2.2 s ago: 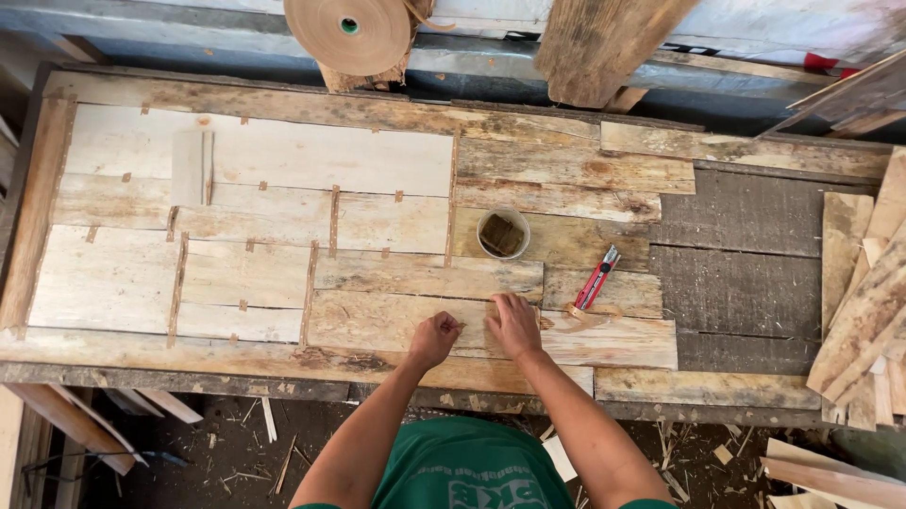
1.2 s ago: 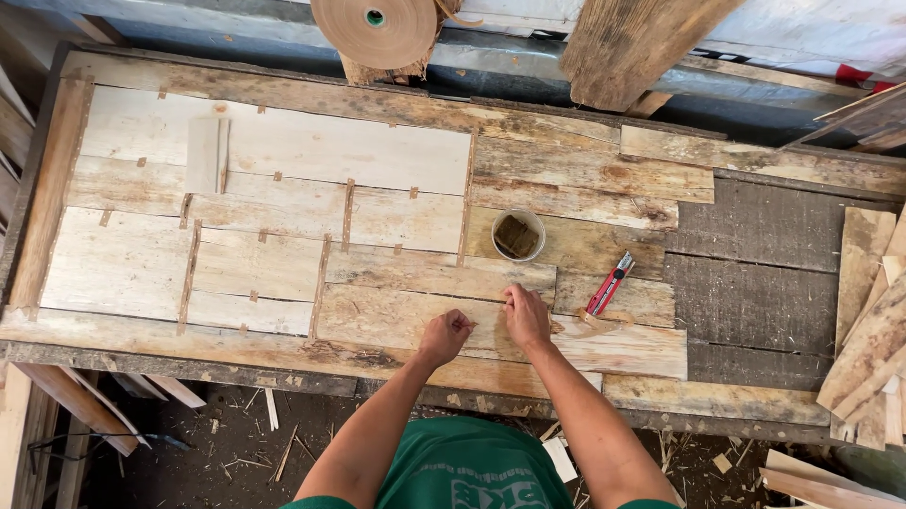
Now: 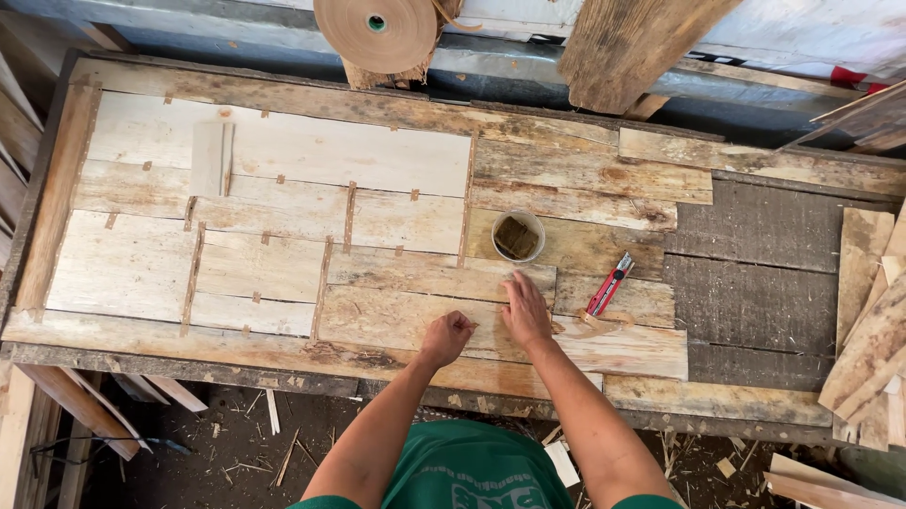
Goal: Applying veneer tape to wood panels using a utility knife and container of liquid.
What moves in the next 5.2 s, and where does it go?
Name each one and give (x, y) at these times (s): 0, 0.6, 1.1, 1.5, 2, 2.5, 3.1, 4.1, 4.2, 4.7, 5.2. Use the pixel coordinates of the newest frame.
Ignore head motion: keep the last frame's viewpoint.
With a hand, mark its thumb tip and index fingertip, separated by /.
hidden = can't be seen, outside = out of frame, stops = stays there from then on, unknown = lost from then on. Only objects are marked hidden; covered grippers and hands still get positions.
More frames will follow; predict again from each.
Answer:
red utility knife: (609, 287) (609, 287) (609, 287) (609, 287) (609, 287) (609, 287) (610, 283) (556, 240) (552, 242) (572, 221) (569, 245)
small plastic cup with sponge: (518, 238) (518, 238) (518, 238) (518, 238) (518, 238) (518, 238) (518, 238) (518, 239) (517, 238) (534, 210) (533, 209)
left hand: (473, 329)/(466, 329) (472, 328)/(466, 329) (473, 328)/(467, 328) (480, 325)/(477, 323) (487, 327)/(486, 321) (489, 325)/(488, 320) (493, 310)/(491, 306) (485, 291)/(489, 289) (485, 293)/(489, 289) (505, 291)/(496, 263) (500, 289)/(500, 268)
right hand: (503, 308)/(504, 282) (503, 309)/(514, 282) (504, 311)/(518, 271) (515, 308)/(517, 276) (536, 284)/(545, 260) (538, 284)/(546, 264) (595, 290)/(623, 282) (532, 244)/(551, 252) (531, 252)/(546, 255) (551, 224)/(560, 230) (560, 253)/(560, 252)

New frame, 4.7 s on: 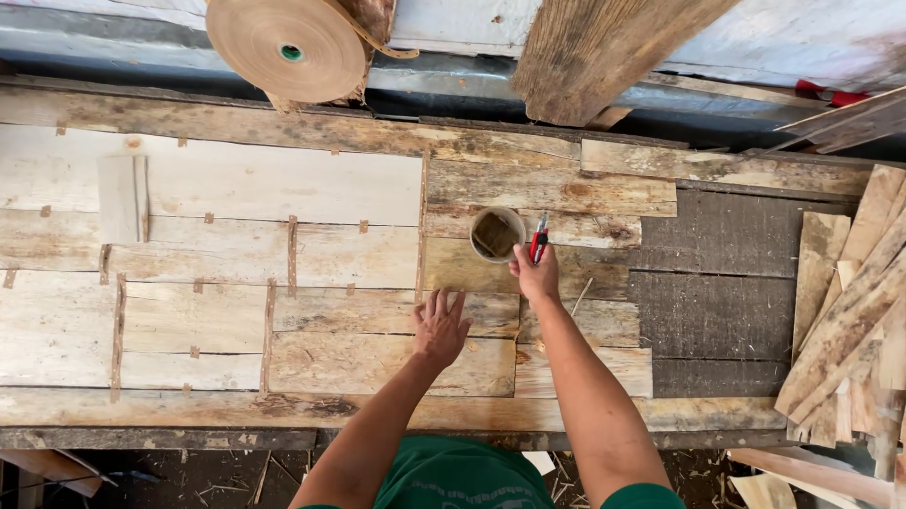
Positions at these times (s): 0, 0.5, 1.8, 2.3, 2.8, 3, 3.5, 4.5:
red utility knife: (538, 245) (534, 276) (493, 296) stops
right hand: (517, 245)/(526, 249) (527, 281)/(527, 277) (499, 304)/(488, 288) (502, 303)/(486, 287) (509, 304)/(488, 287) (511, 304)/(488, 287) (504, 307)/(486, 288) (501, 305)/(489, 288)

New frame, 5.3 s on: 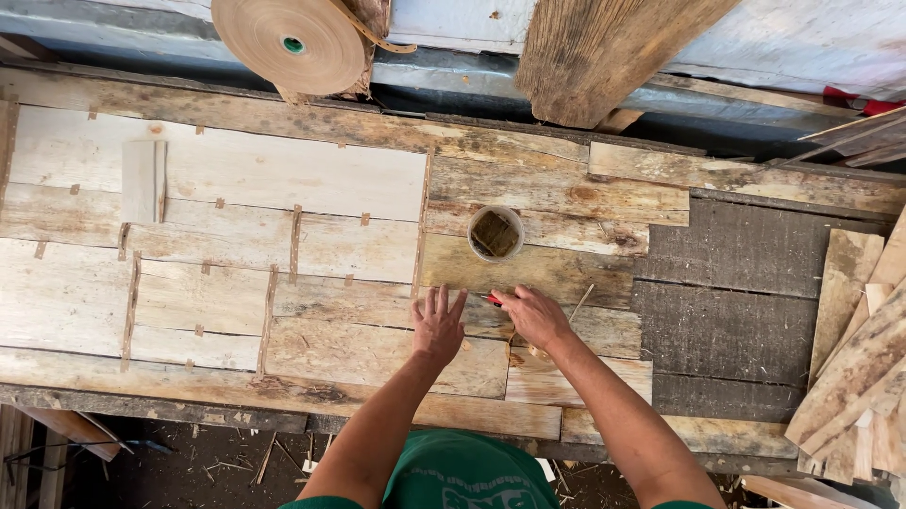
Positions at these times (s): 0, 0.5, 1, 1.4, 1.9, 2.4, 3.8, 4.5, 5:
red utility knife: (495, 300) (499, 300) (503, 299) (507, 301) (513, 302) (519, 302) (528, 301) (558, 288) (565, 289)
right hand: (505, 309)/(495, 290) (507, 309)/(497, 291) (512, 308)/(502, 292) (516, 310)/(505, 293) (522, 311)/(511, 294) (529, 311)/(517, 294) (537, 310)/(526, 294) (561, 293)/(558, 286) (526, 293)/(524, 287)

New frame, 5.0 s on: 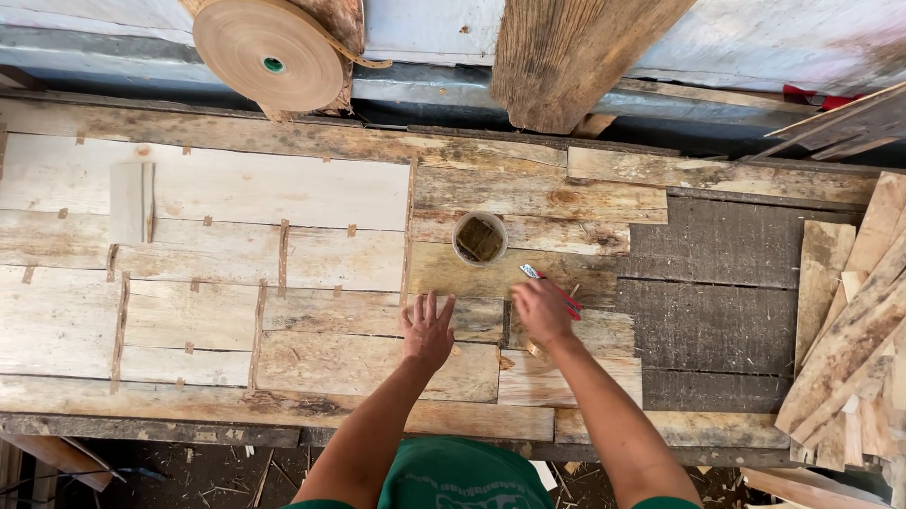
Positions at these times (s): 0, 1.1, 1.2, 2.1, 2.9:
right hand: (515, 297)/(512, 291) (487, 308)/(485, 299) (488, 310)/(482, 301) (461, 301)/(464, 298) (471, 335)/(476, 330)

